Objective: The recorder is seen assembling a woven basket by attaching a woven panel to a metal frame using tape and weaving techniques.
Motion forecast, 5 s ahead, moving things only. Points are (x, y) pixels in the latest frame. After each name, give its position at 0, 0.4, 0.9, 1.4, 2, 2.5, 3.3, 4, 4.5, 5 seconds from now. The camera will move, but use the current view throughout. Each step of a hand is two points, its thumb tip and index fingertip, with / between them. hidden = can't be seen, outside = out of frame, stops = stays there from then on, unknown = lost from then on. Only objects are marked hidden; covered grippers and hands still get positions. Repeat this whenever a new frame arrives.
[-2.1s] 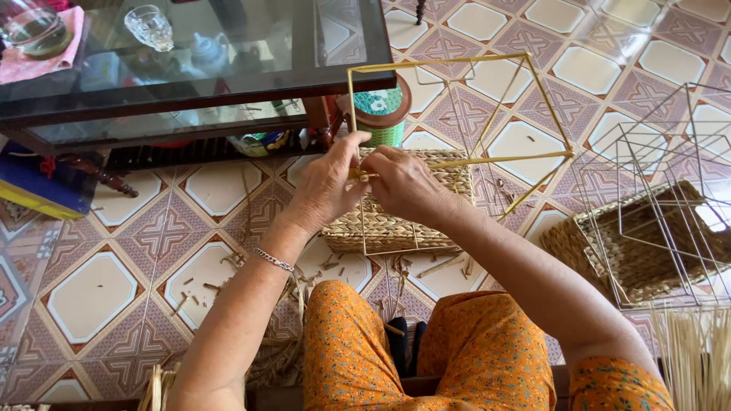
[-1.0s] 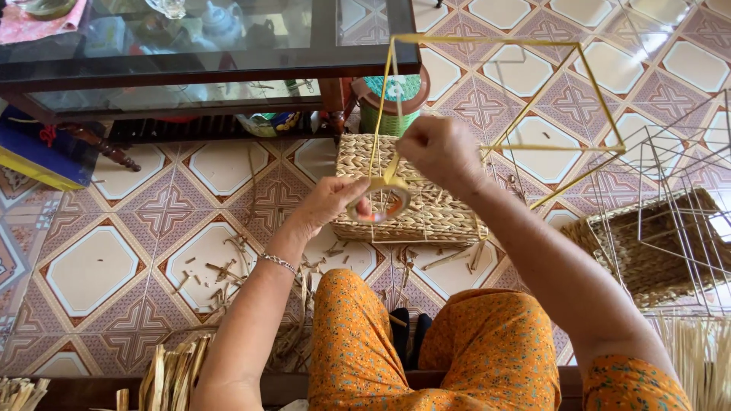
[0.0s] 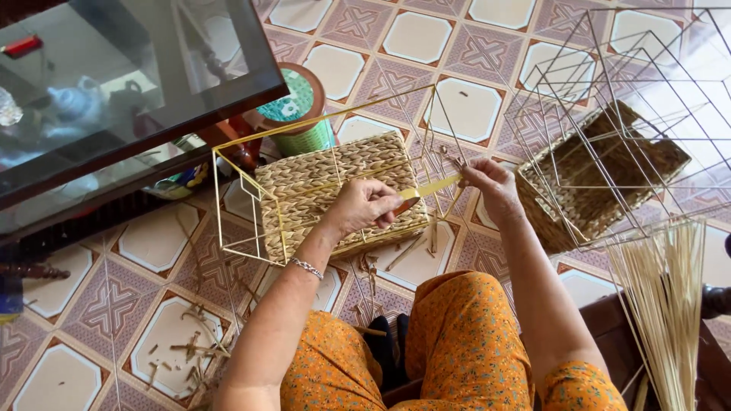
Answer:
wire basket frame with yellow tape: (343, 177) (345, 174) (355, 165) (350, 170) (349, 168) (347, 169) (353, 164) stops
roll of yellow tape: (397, 204) (310, 226) (214, 260) hidden hidden hidden hidden hidden (282, 261) (251, 268)
left hand: (399, 200)/(399, 203) (307, 209)/(305, 223) (231, 244)/(217, 251) (244, 238)/(223, 245) (247, 236)/(242, 238) (240, 235)/(238, 238) (279, 246)/(279, 241) (282, 239)/(276, 236) (284, 266)/(277, 258) (247, 273)/(257, 272)
right hand: (467, 168)/(464, 169) (467, 169)/(472, 163) (476, 161)/(484, 154) (478, 162)/(485, 156) (367, 208)/(368, 200) (429, 188)/(425, 188) (382, 200)/(367, 188) (298, 233)/(303, 228) (289, 234)/(292, 234) (282, 237)/(289, 233)

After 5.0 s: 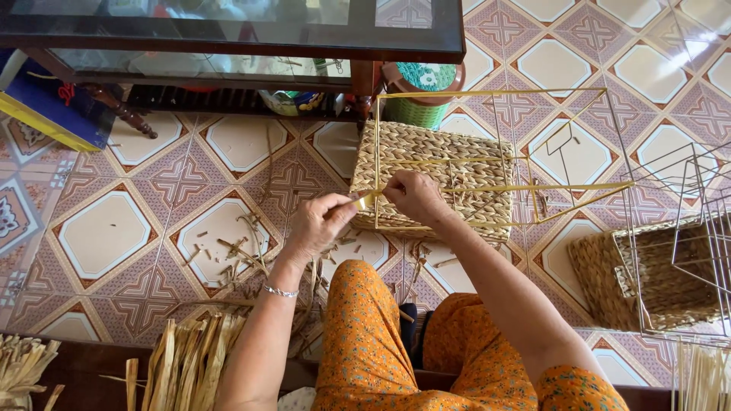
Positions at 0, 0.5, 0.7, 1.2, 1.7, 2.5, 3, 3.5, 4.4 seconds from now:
wire basket frame with yellow tape: (493, 160) (498, 162) (499, 159) (506, 126) (469, 114) (479, 131) (484, 131) (485, 121) (489, 114)
roll of yellow tape: (358, 205) (356, 211) (357, 215) (396, 161) (534, 165) (370, 148) (356, 129) hidden hidden
left hand: (356, 207)/(357, 211) (354, 189)/(355, 200) (364, 194)/(362, 211) (385, 164)/(388, 170) (519, 164)/(530, 154) (386, 128)/(371, 134) (379, 126)/(361, 124) (394, 133)/(381, 129) (399, 128)/(392, 130)
right hand: (385, 192)/(391, 192) (376, 193)/(392, 192) (381, 187)/(387, 192) (472, 104)/(472, 108) (612, 144)/(601, 163) (596, 167)/(587, 170) (593, 165)/(586, 171) (578, 149)/(589, 155) (506, 150)/(519, 124)

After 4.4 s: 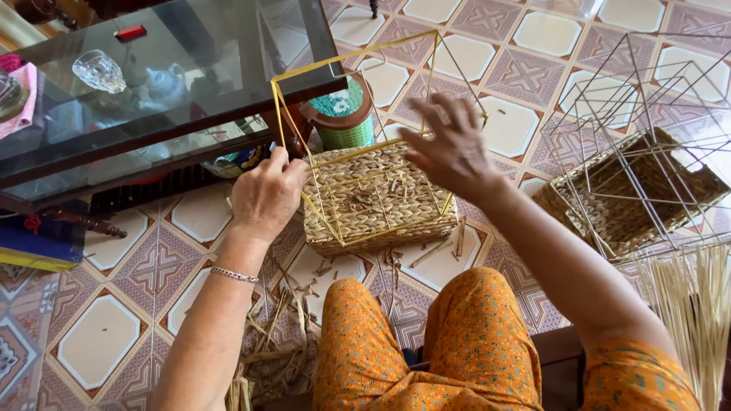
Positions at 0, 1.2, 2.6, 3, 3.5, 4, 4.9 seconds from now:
wire basket frame with yellow tape: (377, 131) (388, 146) (393, 137) (397, 139) (393, 133) (393, 133) (393, 146)
roll of yellow tape: hidden hidden (286, 210) (292, 206) (328, 232) (389, 174) (324, 211)
black scissors: hidden (588, 396) (336, 260) (317, 250) (495, 297) (602, 385) (627, 345)
left hand: (306, 169)/(301, 173) (281, 158)/(293, 148) (299, 178)/(295, 179) (300, 182)/(299, 184) (335, 223)/(331, 219) (396, 159)/(391, 161) (343, 190)/(341, 190)
right hand: (404, 156)/(402, 131) outside (363, 251)/(352, 231) (341, 240)/(340, 236) (490, 315)/(507, 280) (583, 402)/(614, 387) (528, 110)/(544, 75)

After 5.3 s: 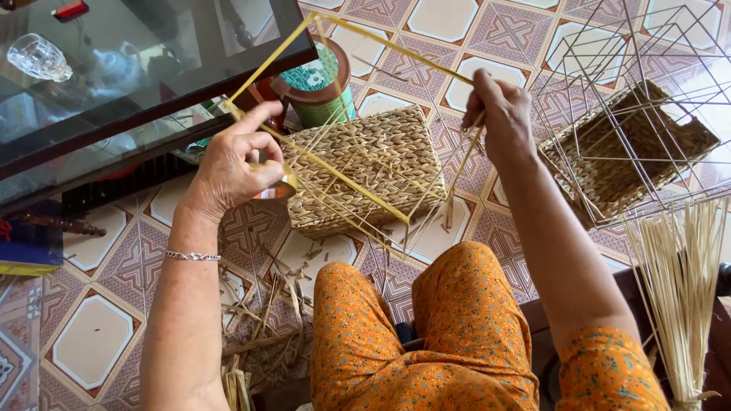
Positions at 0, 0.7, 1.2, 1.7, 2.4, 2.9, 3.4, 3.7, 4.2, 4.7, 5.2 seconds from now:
wire basket frame with yellow tape: (354, 131) (362, 88) (360, 82) (360, 82) (360, 82) (366, 91) (359, 96) (358, 95) (353, 92) (358, 95) (374, 97)
roll of yellow tape: (274, 183) (302, 217) (384, 192) (393, 189) (394, 158) (362, 167) (279, 163) (276, 155) (282, 154) (288, 154) (295, 154)
left hand: (275, 167)/(276, 162) (305, 196)/(304, 199) (382, 190)/(386, 183) (402, 195)/(403, 174) (403, 151)/(407, 151) (368, 163)/(373, 161) (298, 156)/(276, 162) (299, 149)/(288, 146) (317, 155)/(300, 151) (314, 144)/(315, 147) (316, 130)/(312, 126)
right hand: (477, 76)/(470, 113) (456, 75)/(425, 97) (401, 194)/(399, 172) (414, 183)/(413, 177) (443, 112)/(450, 117) (443, 111)/(456, 99) (446, 109)/(456, 103) (445, 109)/(440, 108) (423, 120)/(426, 111) (442, 101)/(439, 86) (550, 287)/(560, 286)

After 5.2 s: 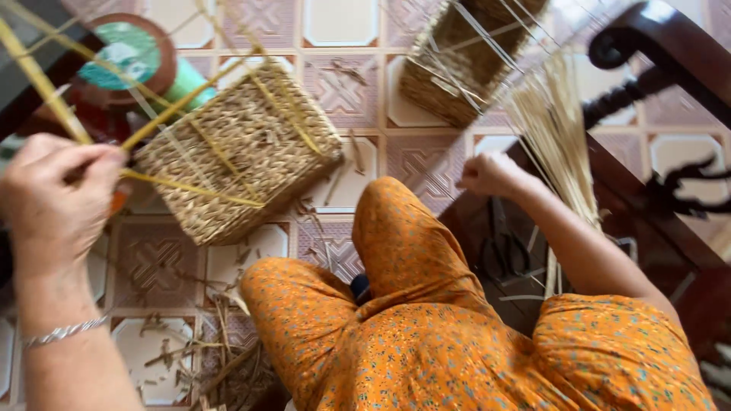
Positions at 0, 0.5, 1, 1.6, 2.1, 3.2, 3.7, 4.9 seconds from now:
wire basket frame with yellow tape: (171, 86) (154, 77) (160, 91) (153, 96) (158, 93) (157, 87) (153, 82) (172, 87)
roll of yellow tape: (112, 194) (136, 198) (157, 201) (148, 194) (158, 185) (160, 195) (159, 192) (195, 170)
black scissors: (500, 242) (501, 231) (414, 199) (208, 233) (192, 225) (175, 211) (154, 201) (491, 227)
left hand: (121, 155)/(113, 154) (131, 147)/(132, 142) (145, 172)/(107, 139) (143, 170)/(140, 175) (154, 170)/(153, 169) (149, 171)/(147, 170) (152, 168)/(151, 170) (180, 153)/(181, 156)
right hand: (459, 184)/(468, 179) (505, 255)/(513, 238) (451, 217)/(420, 180) (271, 216)/(257, 211) (238, 214)/(229, 197) (213, 205)/(216, 184) (203, 186)/(205, 178) (497, 248)/(506, 218)

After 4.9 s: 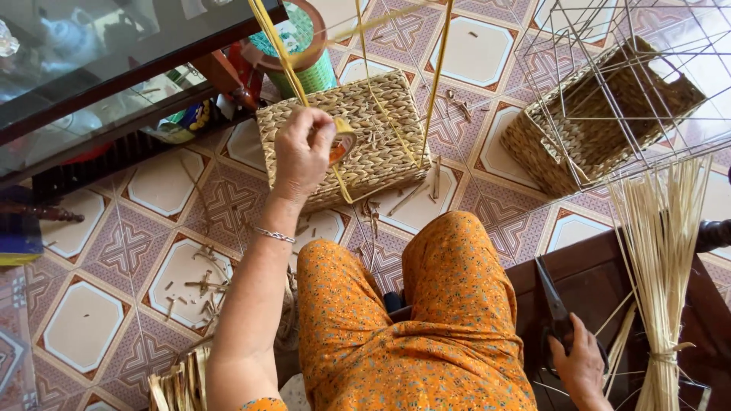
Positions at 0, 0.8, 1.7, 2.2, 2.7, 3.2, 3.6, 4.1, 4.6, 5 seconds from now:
wire basket frame with yellow tape: (354, 69) (331, 93) (345, 129) (358, 129) (358, 129) (358, 129) (358, 129) (358, 129) (356, 140) (353, 137)
roll of yellow tape: (333, 142) (299, 158) (267, 173) (373, 254) (402, 255) (401, 240) (398, 234) (348, 251) hidden hidden
left hand: (330, 123)/(329, 126) (285, 123)/(284, 124) (257, 144)/(255, 146) (377, 238)/(376, 242) (413, 253)/(409, 222) (415, 251)/(413, 234) (403, 244)/(400, 229) (344, 246)/(346, 237) (327, 239)/(307, 246) (326, 235)/(334, 235)
right hand: (551, 340)/(574, 314) (429, 202)/(425, 193) (429, 180)/(417, 189) (444, 216)/(441, 210) (429, 237)/(435, 235) (443, 197)/(450, 203) (437, 201)/(451, 186) (440, 206)/(451, 194) (441, 208)/(446, 205) (435, 210)/(426, 202)

